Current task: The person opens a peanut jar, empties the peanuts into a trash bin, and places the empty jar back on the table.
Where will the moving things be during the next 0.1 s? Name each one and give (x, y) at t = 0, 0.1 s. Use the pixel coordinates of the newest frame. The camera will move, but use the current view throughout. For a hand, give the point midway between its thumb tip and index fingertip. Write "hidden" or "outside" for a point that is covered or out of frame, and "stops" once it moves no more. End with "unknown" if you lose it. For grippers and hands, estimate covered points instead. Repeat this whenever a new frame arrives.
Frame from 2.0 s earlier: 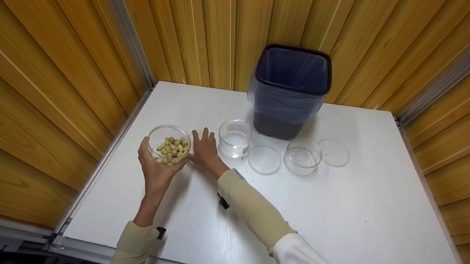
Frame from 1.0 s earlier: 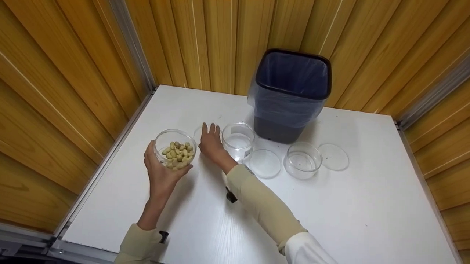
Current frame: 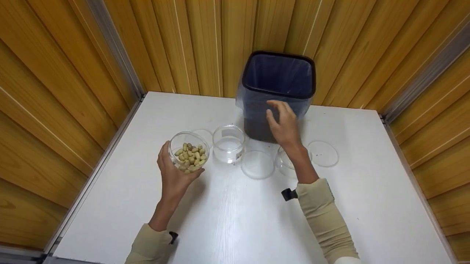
right hand: (271, 109) (282, 108)

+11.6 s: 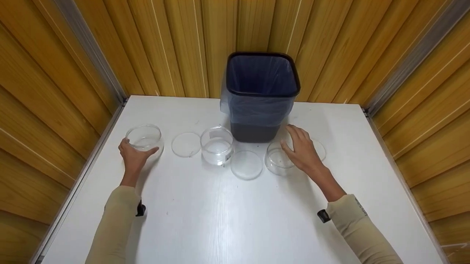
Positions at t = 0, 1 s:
clear round peanut jar: (145, 141) (156, 140)
left hand: (145, 145) (156, 145)

